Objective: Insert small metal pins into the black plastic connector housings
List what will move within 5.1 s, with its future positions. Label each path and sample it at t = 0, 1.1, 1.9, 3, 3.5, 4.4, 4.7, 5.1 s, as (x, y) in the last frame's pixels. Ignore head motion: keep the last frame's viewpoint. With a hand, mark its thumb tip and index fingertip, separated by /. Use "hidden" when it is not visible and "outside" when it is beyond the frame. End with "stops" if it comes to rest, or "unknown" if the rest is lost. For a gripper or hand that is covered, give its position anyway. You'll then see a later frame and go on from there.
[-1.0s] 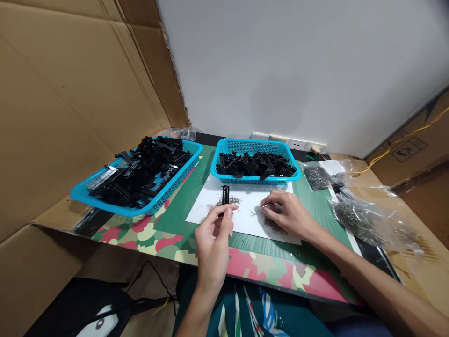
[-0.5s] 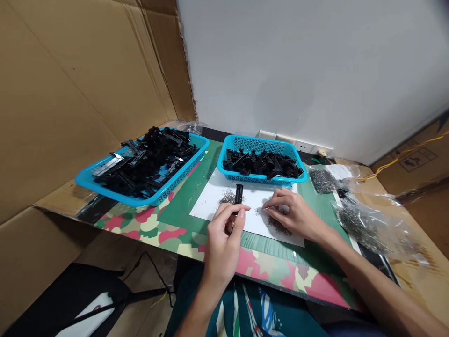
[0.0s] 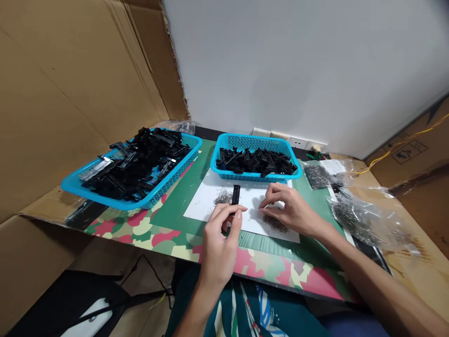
black plastic connector housing: (235, 198) (258, 214) (239, 201) (243, 203) (247, 203) (249, 205) (247, 205) (252, 206)
thin metal rod tool: hidden hidden (264, 220) hidden (273, 237) (275, 223) (274, 222) (269, 217)
left hand: (240, 211)/(247, 208) (256, 227)/(267, 213) (245, 212)/(251, 206) (252, 217)/(255, 217) (252, 219)/(258, 214) (254, 218)/(256, 224) stops
right hand: (260, 210)/(256, 212) (278, 205)/(276, 211) (264, 222)/(265, 227) (264, 213)/(260, 214) (264, 217)/(256, 216) (258, 218)/(255, 220) (261, 218)/(256, 221) (259, 225)/(259, 224)

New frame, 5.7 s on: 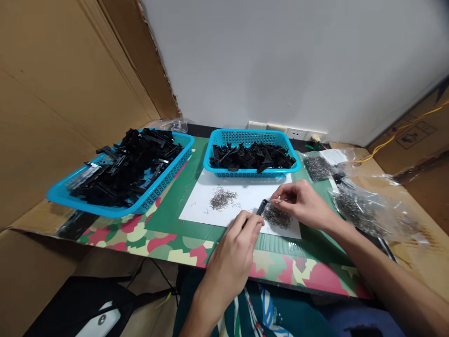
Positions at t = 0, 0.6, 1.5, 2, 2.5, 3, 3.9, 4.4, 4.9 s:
black plastic connector housing: (260, 211) (257, 212) (257, 212) (257, 212) (259, 211) (257, 212) (256, 211) (286, 156) hidden
thin metal rod tool: (276, 200) (270, 203) (266, 203) hidden hidden hidden hidden hidden hidden
left hand: (258, 226)/(267, 225) (255, 220)/(261, 209) (253, 221)/(259, 210) (251, 222)/(259, 209) (251, 221)/(259, 211) (247, 226)/(259, 215) (244, 218)/(256, 204) (221, 208)/(227, 202) (224, 203)/(229, 202)
right hand: (274, 204)/(274, 207) (270, 209)/(269, 212) (266, 205)/(266, 211) (266, 192)/(265, 197) (260, 192)/(263, 199) (258, 197)/(262, 204) (265, 201)/(261, 198) (295, 162)/(294, 158) (287, 171)/(278, 165)

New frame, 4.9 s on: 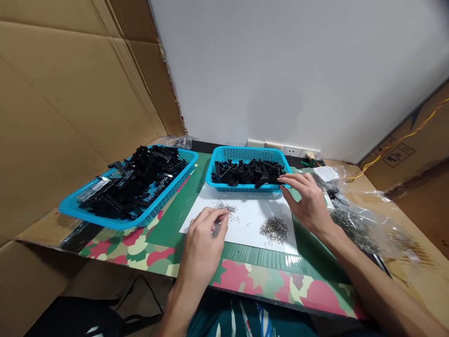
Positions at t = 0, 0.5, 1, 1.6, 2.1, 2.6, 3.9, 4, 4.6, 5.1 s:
black plastic connector housing: hidden hidden hidden (133, 166) (219, 201) (247, 219) (247, 218) (247, 218) (252, 223) (252, 223)
thin metal rod tool: hidden hidden hidden hidden hidden hidden (274, 243) (271, 249) (268, 264) (269, 259)
left hand: (226, 216)/(230, 216) (161, 181)/(162, 183) (167, 181)/(162, 185) (142, 166)/(147, 159) (216, 201)/(213, 195) (250, 230)/(252, 235) (243, 231)/(244, 223) (244, 231)/(240, 220) (249, 238)/(246, 222) (249, 235)/(247, 221)
right hand: (284, 187)/(276, 181) (259, 212)/(258, 216) (249, 224)/(249, 227) (260, 215)/(254, 221) (262, 213)/(265, 211) (260, 228)/(267, 225) (261, 235)/(257, 243) (259, 236)/(257, 245) (258, 242)/(260, 250) (259, 239)/(257, 246)

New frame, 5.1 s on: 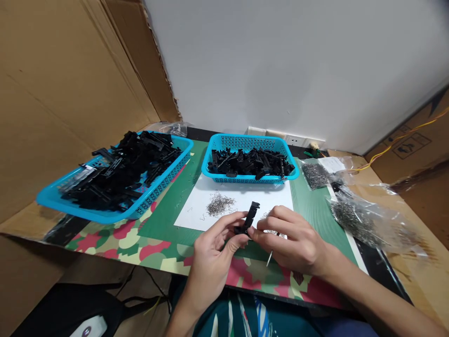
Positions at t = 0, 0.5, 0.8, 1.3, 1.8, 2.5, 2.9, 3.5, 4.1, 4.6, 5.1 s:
black plastic connector housing: (250, 218) (247, 216) (248, 216) (246, 214) (254, 216) (248, 219) (244, 228) (246, 229) (245, 229) (232, 208) (234, 207)
thin metal rod tool: (269, 257) (273, 254) (267, 255) (270, 247) hidden hidden hidden hidden hidden (273, 239) (274, 246)
left hand: (247, 231)/(246, 216) (246, 229)/(241, 208) (246, 230)/(242, 211) (238, 225)/(237, 216) (246, 228)/(244, 220) (244, 230)/(248, 227) (243, 231)/(249, 234) (245, 232)/(250, 234) (245, 230)/(249, 231) (235, 222)/(231, 218) (238, 221)/(237, 214)
right hand: (258, 236)/(256, 242) (257, 239)/(250, 239) (257, 236)/(250, 239) (258, 232)/(247, 229) (271, 211)/(257, 216) (265, 204)/(247, 194) (248, 213)/(249, 219) (246, 214)/(249, 220) (249, 216)/(250, 223) (267, 245)/(265, 242) (269, 241)/(275, 251)

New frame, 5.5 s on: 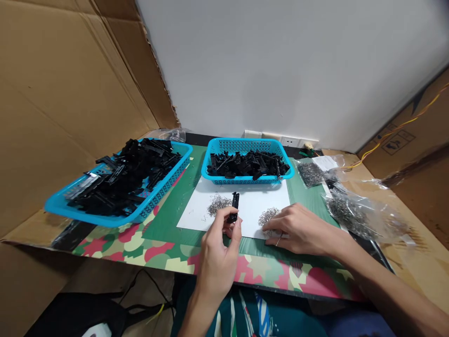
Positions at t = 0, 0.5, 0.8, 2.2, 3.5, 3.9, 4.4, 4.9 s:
black plastic connector housing: (234, 207) (237, 208) (242, 208) (245, 211) (252, 215) (252, 218) stops
thin metal rod tool: (278, 241) (273, 249) (273, 248) hidden hidden hidden hidden hidden
left hand: (238, 221)/(239, 214) (242, 223)/(249, 216) (245, 226)/(255, 223) (247, 228)/(256, 222) (249, 228)/(253, 218) (249, 230)/(256, 214) stops
right hand: (268, 239)/(266, 238) (272, 236)/(279, 245) (272, 234)/(277, 242) (274, 231)/(275, 235) (269, 209)/(268, 216) (261, 207)/(259, 210) (259, 210)/(259, 216) (260, 212)/(264, 221)

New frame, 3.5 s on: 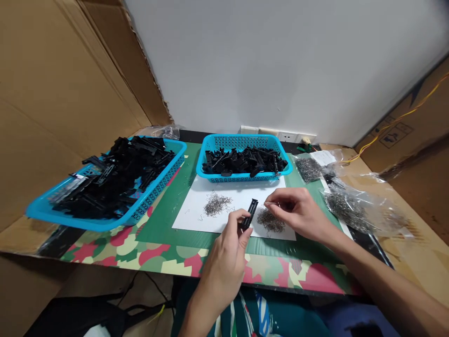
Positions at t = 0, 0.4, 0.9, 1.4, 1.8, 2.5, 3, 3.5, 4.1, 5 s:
black plastic connector housing: (250, 213) (250, 217) (250, 220) (250, 221) (251, 219) (249, 218) (247, 216) (248, 151) hidden hidden
left hand: (246, 228)/(250, 217) (247, 229)/(254, 212) (249, 231)/(255, 216) (247, 230)/(254, 215) (246, 230)/(254, 214) (244, 229)/(253, 213) (244, 222)/(252, 211) (253, 153)/(251, 147) (220, 145)/(221, 142) (124, 169)/(121, 179)
right hand: (267, 207)/(267, 214) (259, 205)/(257, 208) (257, 208)/(257, 214) (258, 210)/(262, 219) (264, 199)/(256, 203) (253, 195)/(256, 204) (256, 191)/(255, 199) (267, 237)/(266, 234) (266, 244)/(265, 240) (274, 215)/(278, 217)

